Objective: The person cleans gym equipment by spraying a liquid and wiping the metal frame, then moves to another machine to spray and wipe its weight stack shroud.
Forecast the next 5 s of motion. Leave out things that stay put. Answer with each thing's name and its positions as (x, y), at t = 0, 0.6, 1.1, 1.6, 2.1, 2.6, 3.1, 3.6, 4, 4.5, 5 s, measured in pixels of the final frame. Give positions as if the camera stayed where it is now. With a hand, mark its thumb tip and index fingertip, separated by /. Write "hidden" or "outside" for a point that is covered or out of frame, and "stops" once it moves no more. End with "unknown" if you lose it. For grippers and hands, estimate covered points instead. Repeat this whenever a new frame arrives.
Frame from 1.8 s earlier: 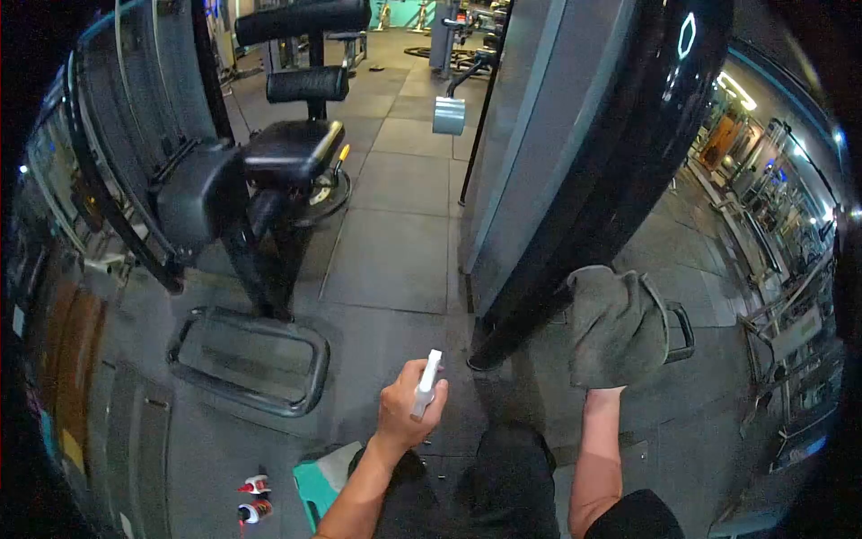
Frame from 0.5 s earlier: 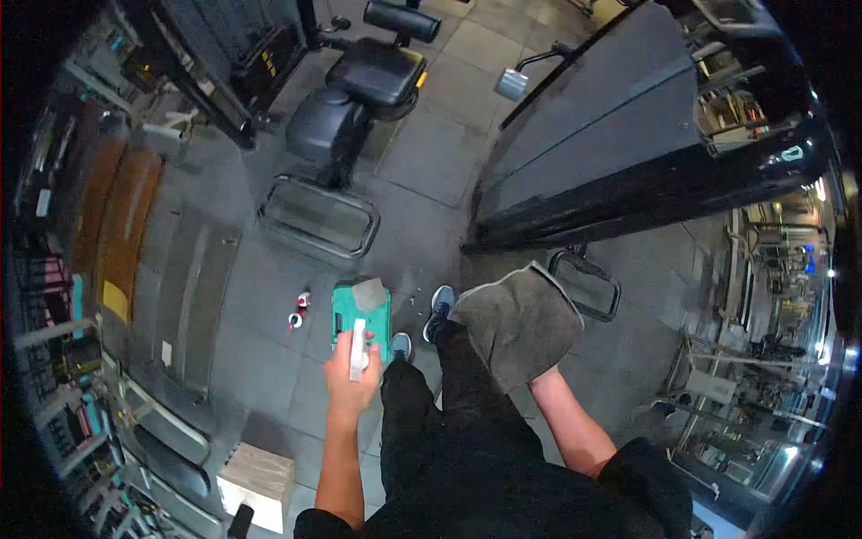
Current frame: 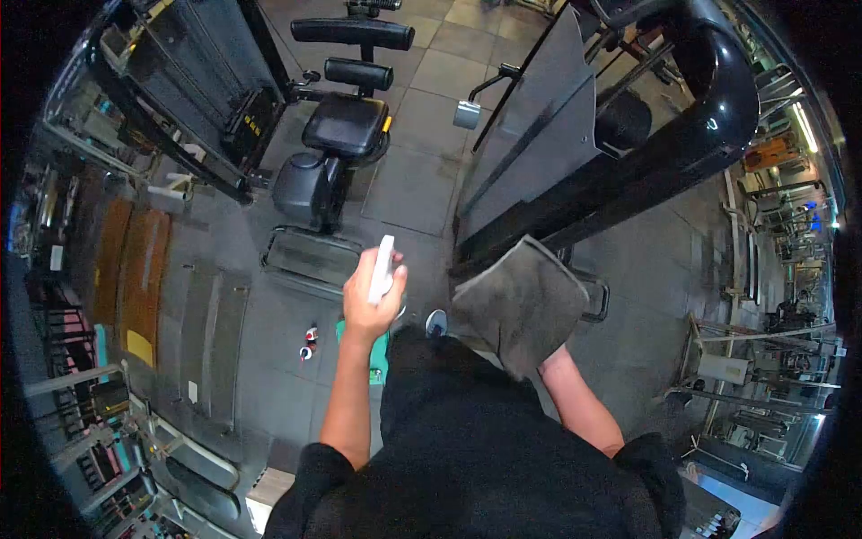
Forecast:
clear spray bottle with white trigger head: (384, 276) (464, 115) (479, 40) (501, 35) (510, 53) (485, 58) (467, 69) (473, 62) (425, 89) (409, 84) (409, 84)
dark gray cleaning cloth: (523, 305) (528, 200) (507, 137) (513, 157) (496, 186) (458, 186) (413, 182) (410, 163) (552, 59) (511, 141) (517, 139)
left hand: (401, 269)/(392, 257) (481, 119)/(477, 109) (490, 47)/(491, 43) (507, 42)/(512, 41) (512, 62)/(525, 62) (488, 64)/(496, 61) (467, 73)/(470, 70) (474, 66)/(476, 63) (424, 94)/(431, 92) (410, 91)/(416, 89) unknown
right hand: (542, 292)/(523, 275) (552, 186)/(536, 169) (538, 147)/(528, 131) (531, 173)/(532, 155) (494, 202)/(514, 197) (431, 202)/(459, 196) (390, 193)/(417, 195) (390, 178)/(418, 173) (557, 64)/(567, 37) (505, 150)/(516, 125) unknown

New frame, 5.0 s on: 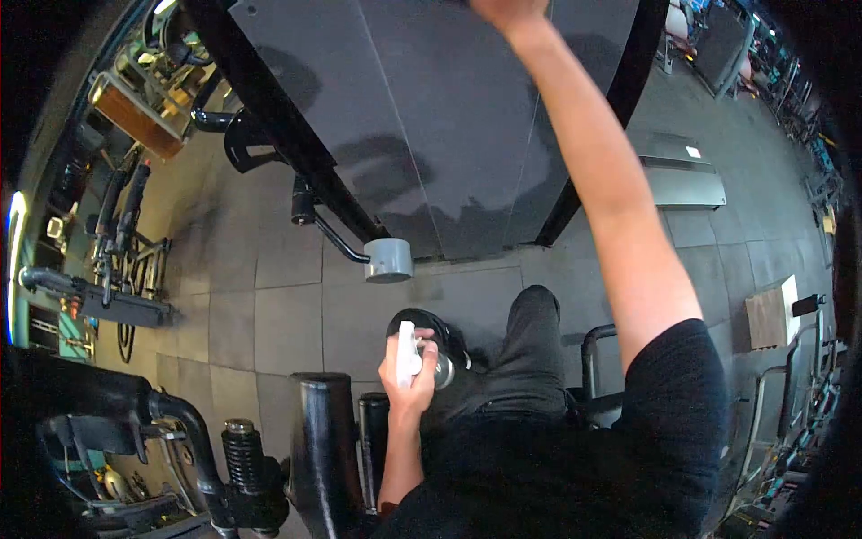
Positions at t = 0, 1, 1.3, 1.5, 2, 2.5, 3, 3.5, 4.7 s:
clear spray bottle with white trigger head: (412, 351) (410, 349) (400, 352) (402, 354) (389, 359) (395, 357) (391, 357) (405, 358) (399, 359)
dark gray cleaning cloth: (459, 142) (468, 111) (435, 112) (323, 25) (385, 177) (346, 104) (311, 54) (376, 176) (422, 168)

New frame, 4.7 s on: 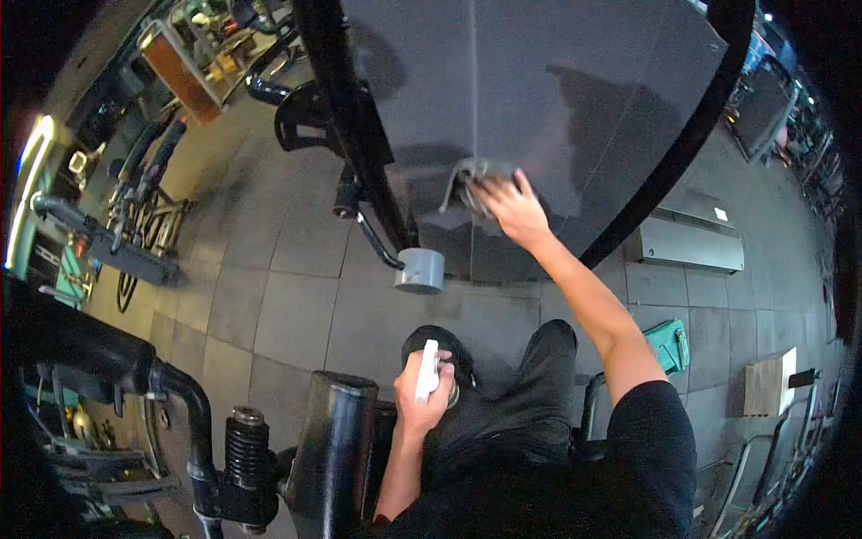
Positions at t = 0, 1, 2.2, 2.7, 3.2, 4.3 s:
clear spray bottle with white trigger head: (431, 375) (472, 346) hidden (472, 350) (484, 341) (462, 365)
dark gray cleaning cloth: (482, 187) (631, 65) hidden (587, 238) (568, 243) (488, 271)
left hand: (448, 366)/(441, 356) (483, 334)/(475, 322) unknown
right hand: (499, 203)/(477, 180) (631, 68)/(673, 46) unknown

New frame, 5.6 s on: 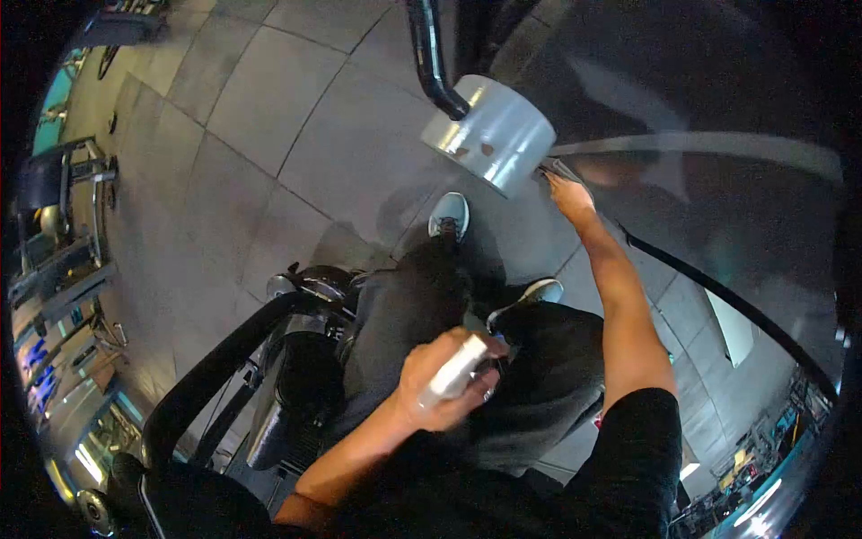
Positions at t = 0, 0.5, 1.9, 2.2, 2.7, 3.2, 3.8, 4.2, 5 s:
dark gray cleaning cloth: (562, 171) (809, 263) (580, 148) (564, 179) (788, 129) (712, 57) (617, 6) hidden (516, 84)
left hand: (489, 377)/(490, 353) (481, 369)/(485, 353) (484, 361)/(484, 337) (499, 375)/(503, 350) (481, 356)/(482, 339) (498, 371)/(498, 348) (492, 366)/(490, 348) (483, 370)/(481, 345) (496, 365)/(496, 344)
right hand: (561, 199)/(552, 182) (790, 281)/(801, 258) (567, 181)/(560, 152) (524, 172)/(525, 168) (767, 155)/(765, 94) (531, 159)/(529, 152) (631, 67)/(587, 22) unknown

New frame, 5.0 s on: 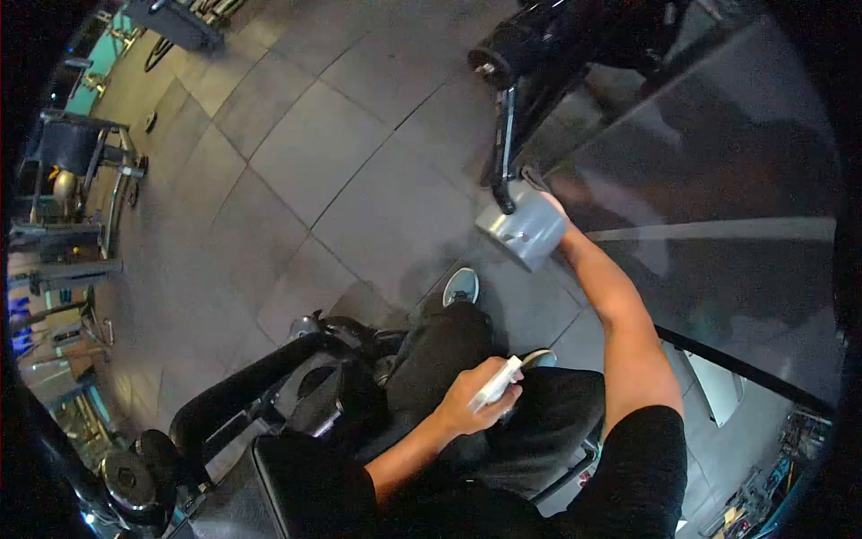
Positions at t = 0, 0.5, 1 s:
clear spray bottle with white trigger head: (497, 385) (486, 384) (482, 375)
dark gray cleaning cloth: (535, 181) (733, 9) hidden
left hand: (517, 393)/(519, 376) (505, 379)/(504, 359) (501, 369)/(499, 353)
right hand: (525, 214)/(523, 203) (730, 47)/(710, 4) unknown

